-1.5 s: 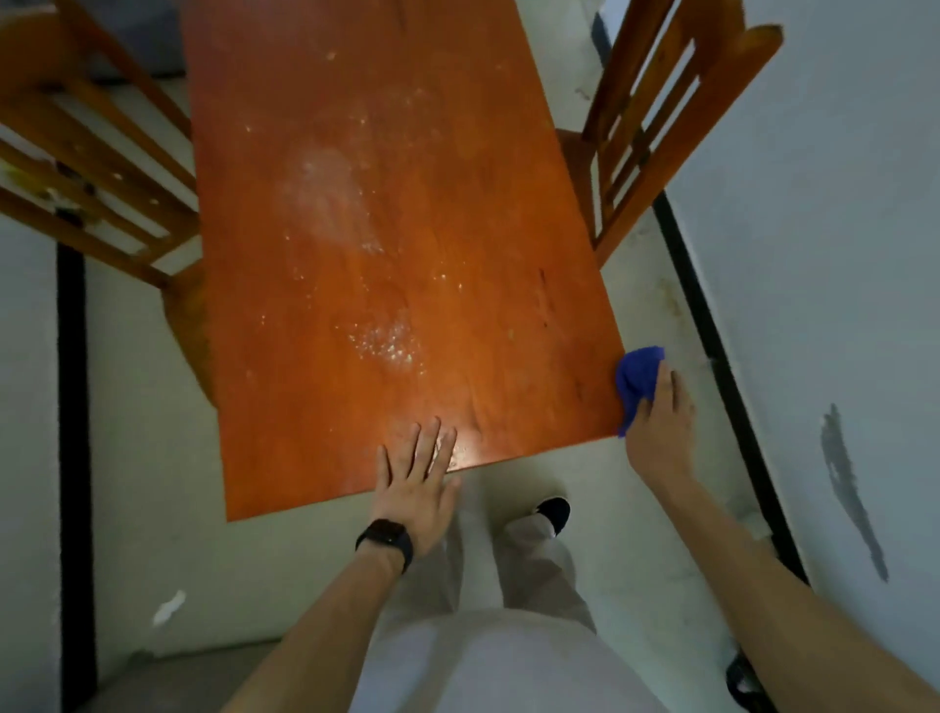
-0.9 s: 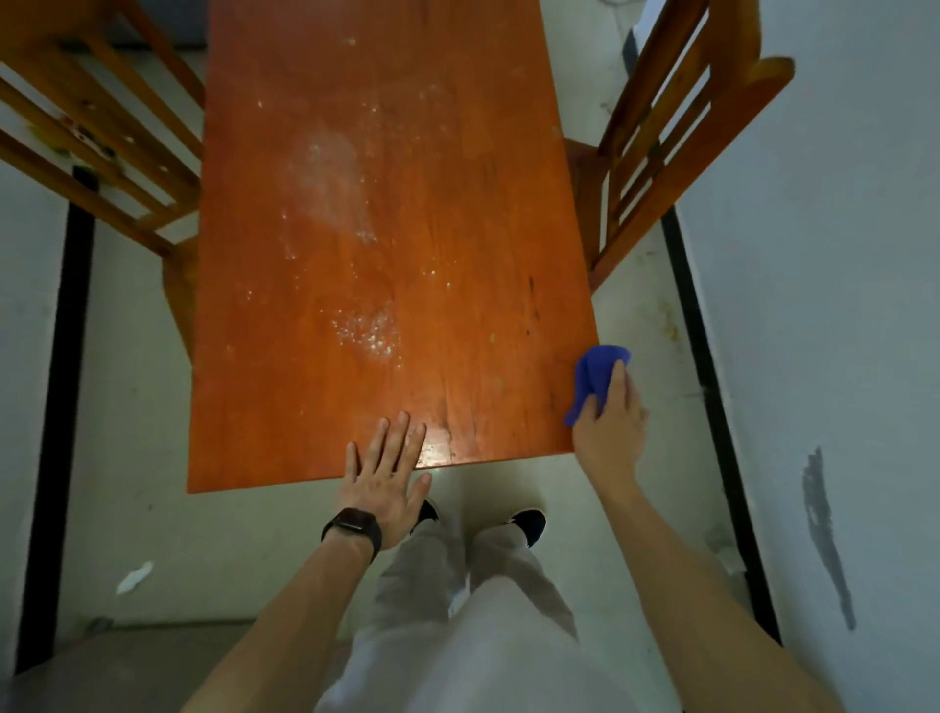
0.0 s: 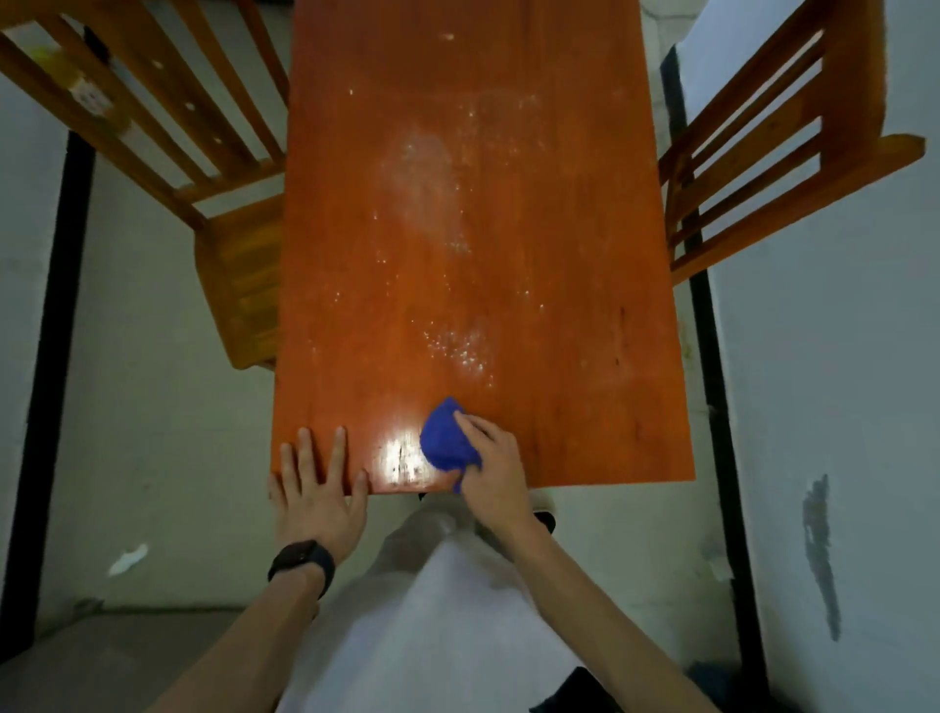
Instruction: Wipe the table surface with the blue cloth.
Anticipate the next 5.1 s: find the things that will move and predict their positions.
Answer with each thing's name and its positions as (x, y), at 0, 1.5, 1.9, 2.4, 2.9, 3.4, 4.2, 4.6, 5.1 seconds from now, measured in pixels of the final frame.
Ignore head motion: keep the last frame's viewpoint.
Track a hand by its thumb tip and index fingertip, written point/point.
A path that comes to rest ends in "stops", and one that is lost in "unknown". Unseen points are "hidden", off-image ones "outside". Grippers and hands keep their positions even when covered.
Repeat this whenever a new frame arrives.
blue cloth: (446, 438) (431, 420) (260, 464) (233, 470) (643, 347) (493, 357) (470, 329) (378, 260) (309, 286)
left hand: (360, 470)/(332, 429) (249, 501)/(269, 483) (194, 459)/(224, 459) (171, 451)/(190, 441) (350, 414)/(328, 365) (371, 420)/(339, 369) (356, 406)/(333, 364) (359, 405)/(336, 369) (326, 410)/(303, 366)
right hand: (475, 467)/(460, 413) (429, 453)/(448, 408) (276, 496)/(275, 446) (252, 503)/(248, 451) (641, 376)/(656, 341) (516, 396)/(514, 343) (477, 372)/(483, 315) (409, 285)/(386, 238) (343, 302)/(310, 266)

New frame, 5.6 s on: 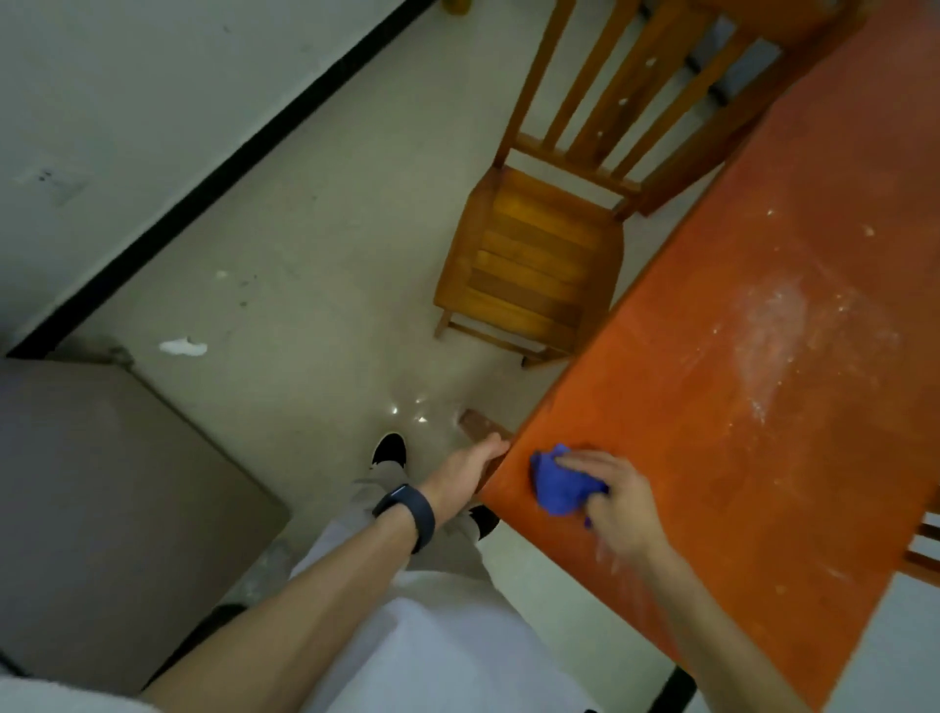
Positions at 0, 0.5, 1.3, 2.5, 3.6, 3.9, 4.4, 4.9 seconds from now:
blue cloth: (561, 481) (555, 529) (607, 598) outside (749, 412) (802, 252) (833, 131) (705, 254)
left hand: (503, 434)/(523, 455) (492, 412)/(513, 436) (574, 498)/(561, 442) (579, 524)/(575, 467) (649, 335)/(629, 295) (654, 346)/(650, 306) (654, 342)/(653, 297) (652, 343)/(655, 298)
right hand: (596, 503)/(557, 460) (580, 567)/(548, 536) (636, 612)/(600, 584) outside (729, 447)/(778, 407) (798, 280)/(829, 241) (839, 147)/(863, 123) (741, 257)/(709, 236)

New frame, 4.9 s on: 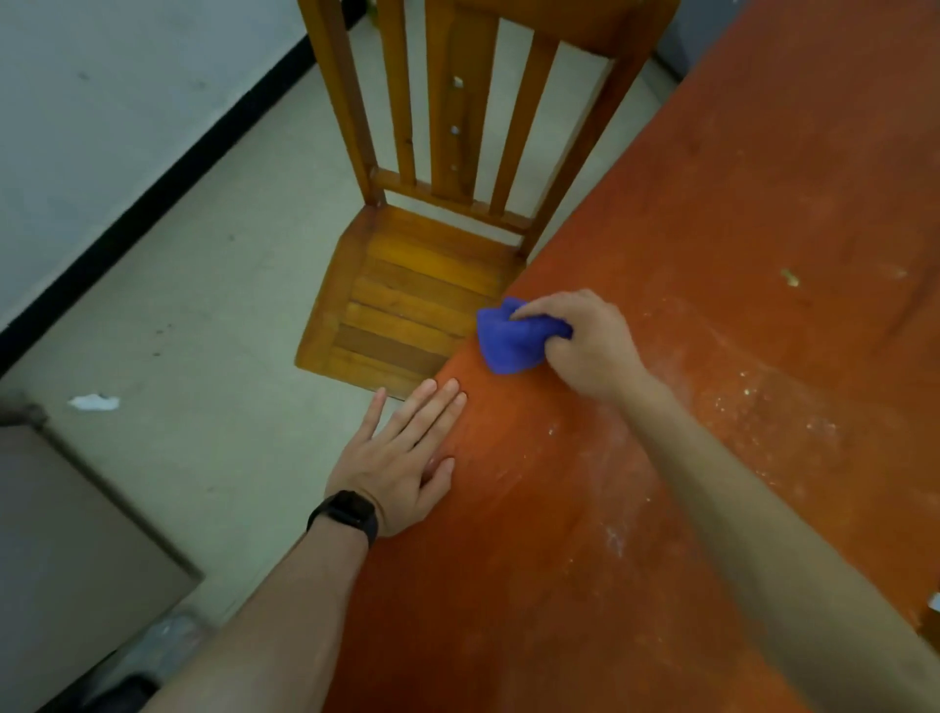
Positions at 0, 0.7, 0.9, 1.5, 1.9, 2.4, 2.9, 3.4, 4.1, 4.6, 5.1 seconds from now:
blue cloth: (514, 337) (479, 323) (444, 434) (445, 550) (414, 470) (606, 452) (724, 187) (573, 426) (562, 524) (733, 265) (625, 559)
left hand: (447, 457)/(454, 394) (430, 441)/(428, 377) (400, 473)/(395, 406) (348, 520)/(343, 458) (360, 531)/(359, 466) (496, 432)/(488, 368) (506, 414)/(499, 354) (508, 411)/(503, 349) (506, 407)/(501, 345) (507, 407)/(504, 345) (526, 403)/(512, 350)
right hand: (561, 340)/(520, 311) (530, 349)/(488, 296) (491, 479)/(447, 428) (484, 578)/(443, 557) (463, 489)/(417, 451) (648, 480)/(611, 432) (736, 235)/(762, 171) (624, 423)/(572, 397) (610, 537)/(556, 509) (757, 315)/(742, 258) (676, 578)/(631, 540)

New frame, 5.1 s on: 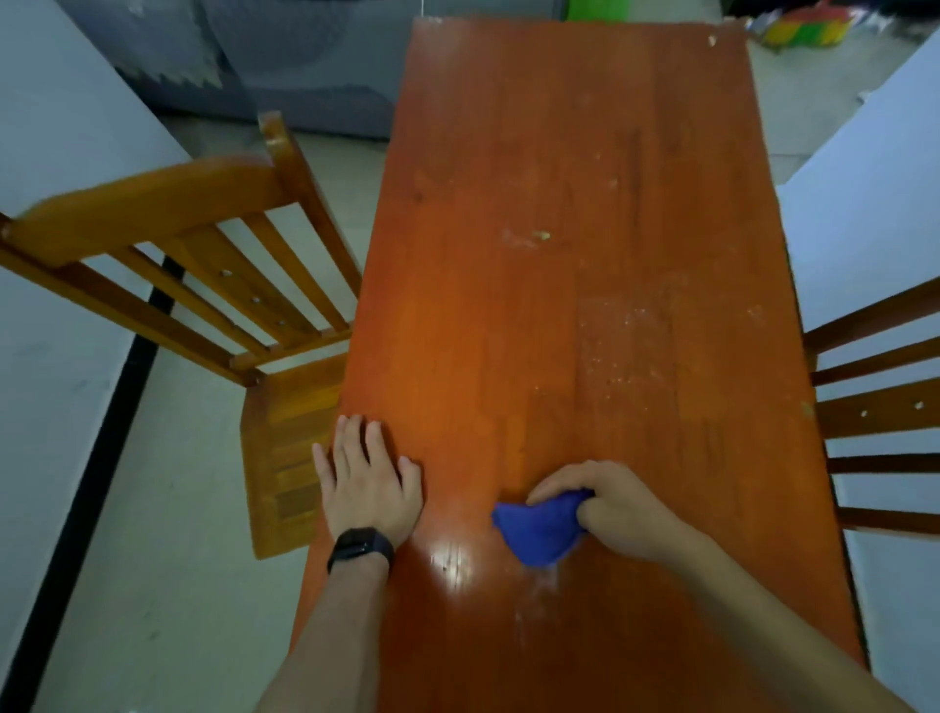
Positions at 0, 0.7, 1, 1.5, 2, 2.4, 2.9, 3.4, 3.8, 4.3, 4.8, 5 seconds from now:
blue cloth: (540, 528) (472, 231) (603, 185) (466, 277) (523, 258) (497, 298) (472, 282) (440, 406) (484, 367) (462, 354) (487, 479) (490, 371)
left hand: (404, 458)/(376, 426) (466, 354)/(436, 317) (468, 351)/(439, 314) (452, 360)/(425, 322) (391, 375)/(374, 337) (393, 374)/(373, 336) (389, 375)/(364, 338) (379, 377)/(359, 342) (385, 376)/(360, 340) (387, 376)/(364, 341) stops
right hand: (592, 515)/(531, 510) (493, 268)/(472, 233) (608, 226)/(613, 174) (486, 311)/(473, 266) (518, 305)/(525, 254) (500, 341)/(504, 292) (490, 303)/(491, 256) (462, 400)/(432, 390) (503, 330)/(495, 316) (473, 363)/(455, 329) (506, 486)/(478, 472) (518, 362)/(485, 344)

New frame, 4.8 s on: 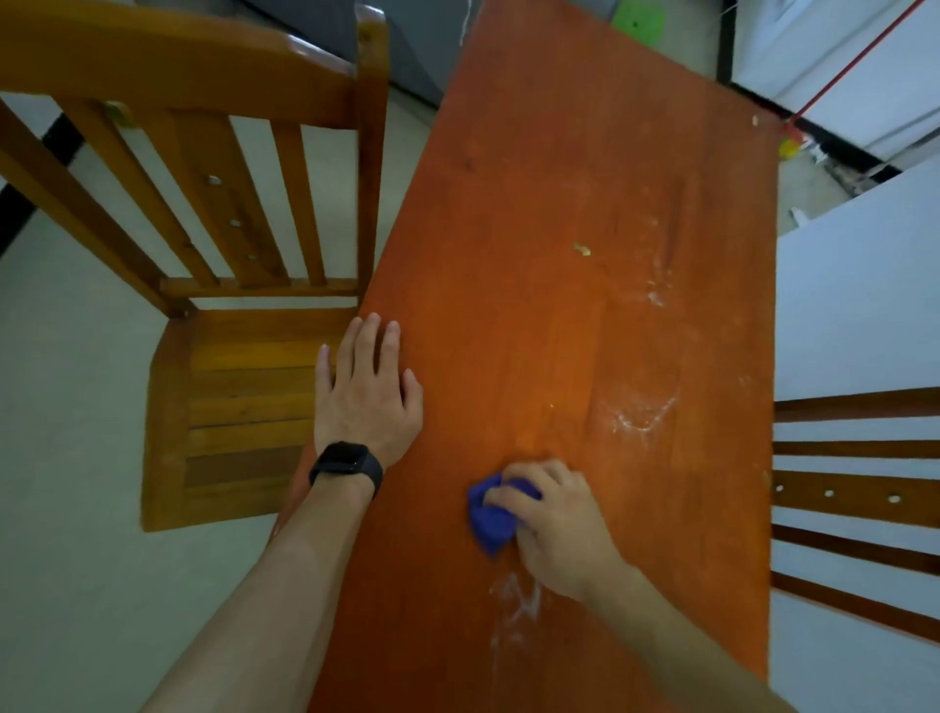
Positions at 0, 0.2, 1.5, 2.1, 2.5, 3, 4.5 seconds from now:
blue cloth: (498, 510) (524, 394) (492, 570) outside outside outside (659, 201)
left hand: (405, 371)/(386, 324) (408, 371)/(389, 324) (403, 708)/(395, 634) outside outside outside (561, 313)/(548, 269)
right hand: (520, 523)/(487, 499) (559, 394)/(522, 363) (523, 590)/(481, 542) outside outside/(449, 711) outside (679, 226)/(672, 184)

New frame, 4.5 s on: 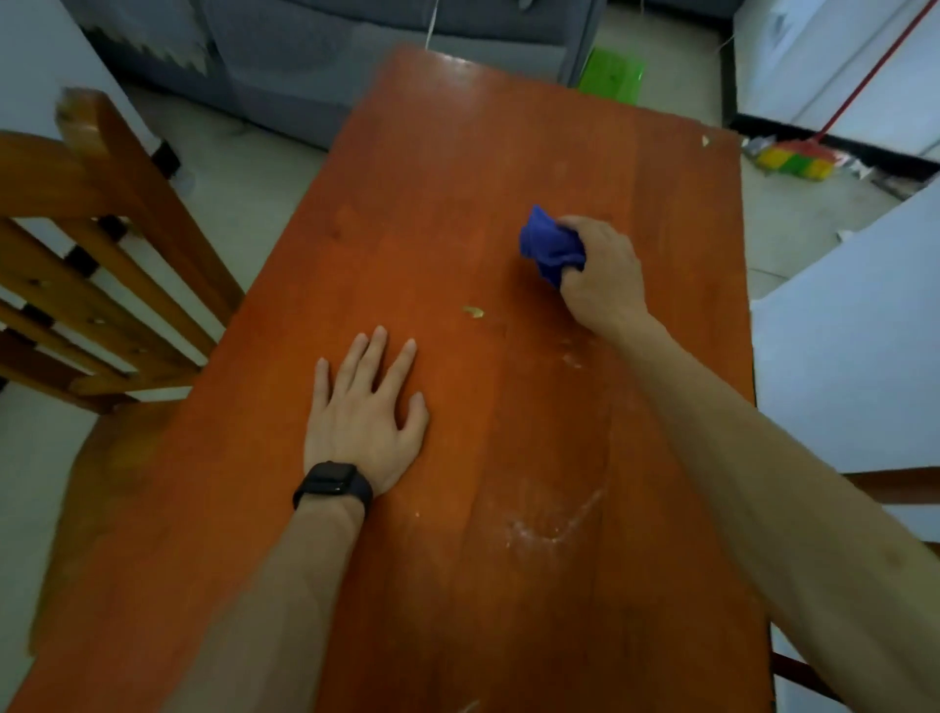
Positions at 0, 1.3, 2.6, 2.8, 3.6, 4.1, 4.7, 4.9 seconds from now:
blue cloth: (549, 244) outside outside outside outside outside outside outside
left hand: (420, 390)/(407, 337) (368, 562)/(371, 499) outside outside outside outside outside outside
right hand: (576, 270)/(563, 223) outside outside outside outside outside outside outside

